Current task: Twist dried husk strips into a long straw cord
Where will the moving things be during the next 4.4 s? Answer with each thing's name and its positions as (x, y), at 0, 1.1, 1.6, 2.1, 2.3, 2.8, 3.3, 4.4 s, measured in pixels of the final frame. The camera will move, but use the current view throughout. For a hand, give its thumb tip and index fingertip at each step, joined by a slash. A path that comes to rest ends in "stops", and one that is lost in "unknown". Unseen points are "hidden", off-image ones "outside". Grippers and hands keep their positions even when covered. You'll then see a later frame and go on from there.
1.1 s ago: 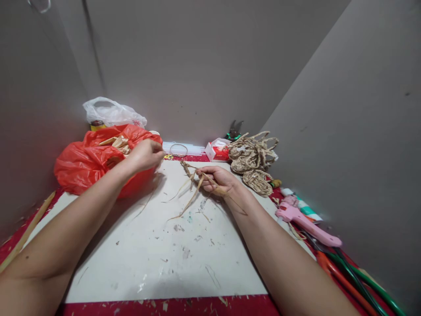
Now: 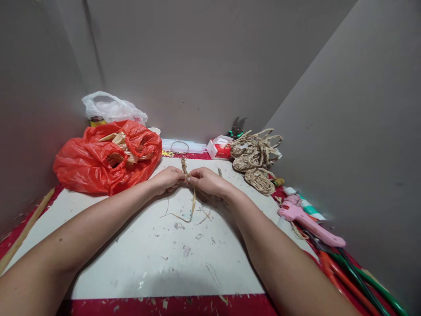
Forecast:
left hand: (188, 178)/(183, 182) (189, 175)/(184, 176) (189, 181)/(185, 183) (185, 187)/(186, 189) (193, 206)/(194, 207) (168, 173)/(168, 174) (189, 179)/(188, 180) (188, 174)/(189, 173)

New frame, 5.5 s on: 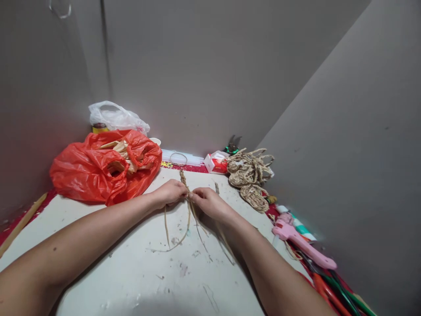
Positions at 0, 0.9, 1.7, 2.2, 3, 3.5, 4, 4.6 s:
left hand: (188, 193)/(184, 196) (190, 190)/(185, 192) (187, 195)/(186, 201) (192, 222)/(192, 221) (188, 195)/(190, 202) (189, 196)/(186, 202) (192, 193)/(188, 197) (194, 196)/(190, 202)
right hand: (190, 196)/(192, 203) (200, 177)/(202, 189) (190, 193)/(195, 200) (188, 196)/(193, 201) (189, 197)/(191, 204) (193, 199)/(194, 206) (183, 225)/(189, 235) (188, 192)/(193, 203)

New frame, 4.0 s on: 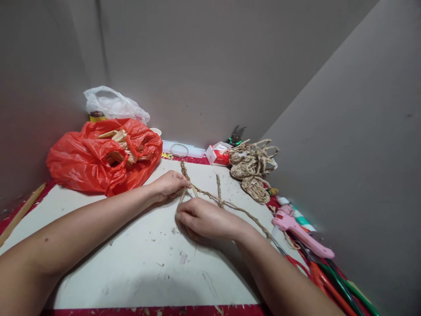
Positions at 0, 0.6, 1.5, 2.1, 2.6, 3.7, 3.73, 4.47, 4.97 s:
left hand: (193, 184)/(189, 188) (194, 187)/(190, 193) (200, 215)/(194, 220) (190, 188)/(190, 195) (190, 189)/(187, 194) (195, 189)/(191, 194) (195, 189)/(192, 195) (195, 218)/(196, 219) (196, 233)/(189, 234)
right hand: (183, 215)/(189, 225) (188, 182)/(194, 194) (190, 189)/(193, 192) (191, 190)/(191, 195) (195, 191)/(195, 197) (188, 185)/(193, 198) (188, 186)/(194, 198) (189, 190)/(192, 195) (192, 188)/(196, 190)

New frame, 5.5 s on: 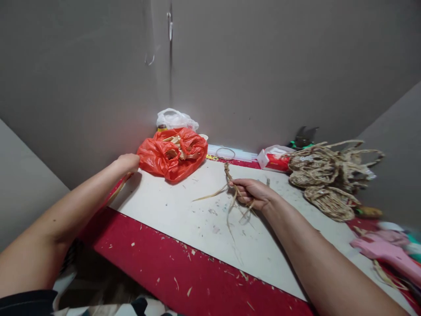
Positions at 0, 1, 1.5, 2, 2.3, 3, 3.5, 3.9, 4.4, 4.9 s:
twisted straw cord with loose husk ends: (232, 184) (232, 177) (232, 175) (231, 174) (231, 174) (230, 176) (231, 180) (232, 178) (231, 174) (231, 173)
wide dried husk strip: (122, 182) (216, 201) (208, 202) (212, 208) (209, 201) (210, 208) (158, 138) (140, 159) (145, 169) (145, 169)
left hand: (141, 171)/(140, 168) (224, 178)/(219, 176) (228, 180)/(225, 180) (230, 182)/(220, 181) (227, 176)/(220, 177) (233, 172)/(225, 174) (189, 97)/(183, 107) (172, 137)/(166, 130) (236, 174)/(230, 176) (231, 173)/(226, 173)
right hand: (231, 183)/(234, 184) (231, 177)/(233, 181) (230, 175)/(231, 181) (229, 174)/(237, 181) (229, 175)/(238, 181) (225, 178)/(233, 184) (229, 183)/(230, 187) (231, 181)/(237, 184) (229, 175)/(234, 183) (234, 177)/(235, 181)

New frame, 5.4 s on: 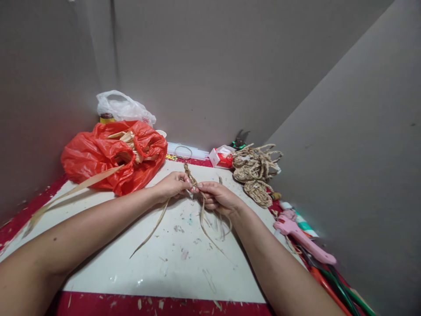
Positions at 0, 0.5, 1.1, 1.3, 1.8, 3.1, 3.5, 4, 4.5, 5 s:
left hand: (197, 187)/(190, 185) (196, 191)/(192, 188) (198, 190)/(193, 194) (194, 191)/(194, 195) (194, 188)/(194, 193) (193, 181)/(190, 185) (199, 187)/(194, 191) (192, 188)/(191, 194) stops
right hand: (197, 187)/(196, 192) (199, 188)/(199, 192) (200, 188)/(201, 191) (198, 184)/(202, 192) (198, 188)/(204, 191) (197, 188)/(202, 192) (199, 189)/(204, 191) (198, 188)/(204, 192) (191, 189)/(200, 196) (199, 195)/(199, 202)

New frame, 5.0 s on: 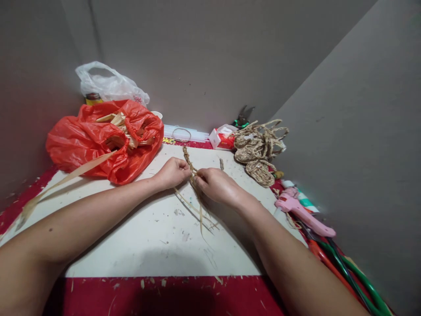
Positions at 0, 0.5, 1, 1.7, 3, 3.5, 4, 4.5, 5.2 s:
left hand: (194, 173)/(187, 178) (194, 171)/(190, 173) (193, 168)/(191, 171) (192, 174)/(193, 180) (194, 172)/(191, 181) (193, 177)/(189, 181) (195, 176)/(190, 179) (195, 174)/(190, 176) (190, 183)/(188, 187)
right hand: (197, 179)/(198, 185) (186, 184)/(186, 191) (199, 157)/(202, 168) (192, 172)/(196, 178) (192, 175)/(193, 180) (196, 180)/(198, 187) (187, 199)/(193, 207) (192, 166)/(194, 179) (189, 175)/(202, 183)

